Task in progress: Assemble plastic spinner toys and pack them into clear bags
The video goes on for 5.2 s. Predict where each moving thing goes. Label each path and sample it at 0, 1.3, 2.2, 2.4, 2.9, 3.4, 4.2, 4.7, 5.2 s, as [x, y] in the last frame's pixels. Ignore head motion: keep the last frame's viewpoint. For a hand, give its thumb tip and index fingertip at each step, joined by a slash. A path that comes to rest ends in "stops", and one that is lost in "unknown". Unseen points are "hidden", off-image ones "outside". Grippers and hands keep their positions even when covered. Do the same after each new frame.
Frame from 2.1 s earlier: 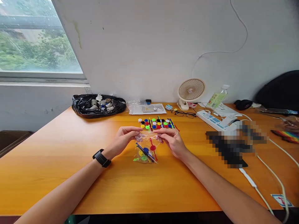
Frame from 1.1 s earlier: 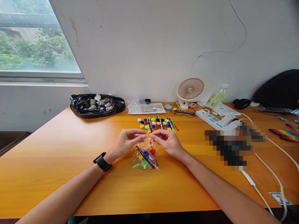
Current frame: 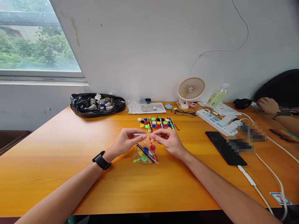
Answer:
clear bag of colorful spinner toys: [146, 151] [146, 153] [144, 155] [145, 154] [146, 155] [148, 154] [139, 150] [116, 139] [96, 129]
left hand: [147, 137]/[148, 134] [147, 138]/[146, 139] [144, 138]/[141, 142] [145, 140]/[145, 136] [145, 139]/[145, 138] [147, 141]/[147, 135] [138, 135]/[132, 136] unknown

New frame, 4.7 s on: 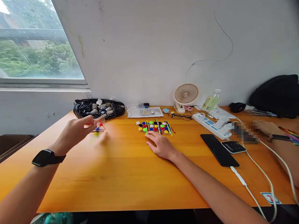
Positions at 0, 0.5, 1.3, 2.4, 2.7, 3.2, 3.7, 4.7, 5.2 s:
clear bag of colorful spinner toys: [115, 140] [97, 131] stops
green round spinner base: [145, 130] [145, 130] hidden [143, 137] [144, 138] [147, 143] stops
green spinner arm: hidden hidden [147, 126] [147, 126] [148, 128] [152, 125] [149, 133] [148, 142] [148, 143]
right hand: [149, 142]/[144, 136] [147, 143]/[145, 136] [147, 143]/[145, 138] [149, 142]/[147, 136] [152, 135]/[150, 133] [159, 128]/[157, 128] [155, 132]/[155, 131] [149, 140]/[152, 141] [149, 140]/[152, 142]

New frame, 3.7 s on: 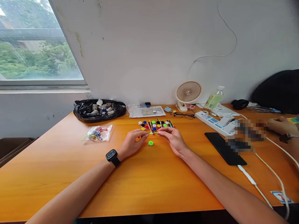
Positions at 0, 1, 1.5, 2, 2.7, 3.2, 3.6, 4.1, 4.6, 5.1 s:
green spinner arm: [152, 133] [152, 142] [152, 143] [151, 143] stops
left hand: [148, 136]/[150, 136] [152, 145]/[152, 145] [152, 147]/[152, 146] [153, 150]/[153, 145] [141, 130]/[142, 126] [141, 129]/[143, 128] [146, 136]/[149, 133] [149, 140]/[152, 138] [141, 132]/[144, 128] [142, 134]/[145, 133]
right hand: [158, 132]/[159, 131] [152, 140]/[155, 142] [153, 141]/[156, 142] [155, 136]/[155, 137] [155, 135]/[156, 137] [154, 139]/[153, 138] [151, 143]/[150, 142] [156, 132]/[156, 136] stops

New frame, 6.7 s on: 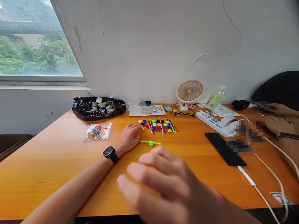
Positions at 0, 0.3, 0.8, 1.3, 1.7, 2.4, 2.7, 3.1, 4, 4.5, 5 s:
green round spinner base: [151, 144] [151, 144] [152, 143] [192, 147] [189, 140] stops
green spinner arm: [151, 143] [151, 143] [152, 142] [192, 145] [189, 139] stops
yellow round spinner base: hidden hidden [142, 132] [147, 138] [146, 137] [147, 138] [147, 138] [151, 143] stops
yellow spinner arm: hidden hidden [151, 124] [151, 124] [151, 124] [151, 122] [151, 121] [151, 120] [154, 139] [153, 143] [152, 142]
left hand: [141, 133]/[145, 131] [142, 134]/[146, 127] [142, 134]/[145, 132] [148, 139]/[150, 137] [148, 139]/[149, 136] [148, 140]/[150, 138] [148, 141]/[150, 138] [152, 144]/[153, 138] [151, 141]/[153, 140] [152, 144]/[154, 145] [153, 146]/[152, 144]
right hand: [142, 185]/[129, 186] [153, 152]/[146, 145] [156, 155]/[150, 147] [185, 145]/[181, 139] [153, 131]/[154, 131] [151, 127]/[151, 127] [151, 126]/[150, 127] [157, 122]/[158, 124] [158, 140]/[158, 140] [160, 143]/[160, 143] [158, 141]/[158, 142]

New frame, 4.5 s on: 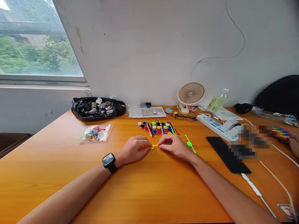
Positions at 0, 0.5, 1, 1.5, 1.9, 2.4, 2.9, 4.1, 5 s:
red round spinner base: [146, 129] [146, 129] [146, 129] [146, 129] [145, 129] [144, 129] [142, 133] stops
left hand: [150, 147]/[153, 149] [151, 150]/[151, 147] [152, 149]/[151, 144] [139, 130]/[141, 127] [140, 136]/[148, 126] [141, 136]/[149, 130] [140, 135]/[145, 133] stops
right hand: [159, 147]/[159, 146] [157, 145]/[157, 145] [159, 137]/[158, 136] [165, 129]/[166, 139] [160, 135]/[162, 140] [153, 128]/[153, 129] [151, 131]/[151, 130] [151, 132]/[151, 129] [151, 126]/[153, 128]

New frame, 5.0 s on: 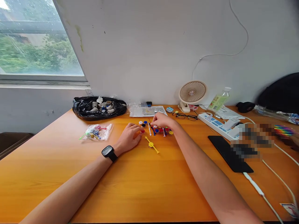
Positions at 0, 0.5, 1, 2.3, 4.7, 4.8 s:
yellow round spinner base: [151, 145] [151, 145] [151, 145] [179, 143] [186, 145] [186, 145]
yellow spinner arm: [151, 144] [151, 144] [151, 144] [178, 142] [186, 145] [186, 145]
red round spinner base: [143, 131] [142, 132] [142, 132] [143, 132] [153, 144] [153, 144]
red spinner arm: [153, 128] [156, 112] [163, 124] [183, 142] [159, 132] [159, 132]
right hand: [152, 126]/[154, 127] [153, 109]/[155, 108] [158, 123]/[156, 127] [179, 142]/[177, 148] [161, 136]/[156, 135] [161, 136]/[156, 133]

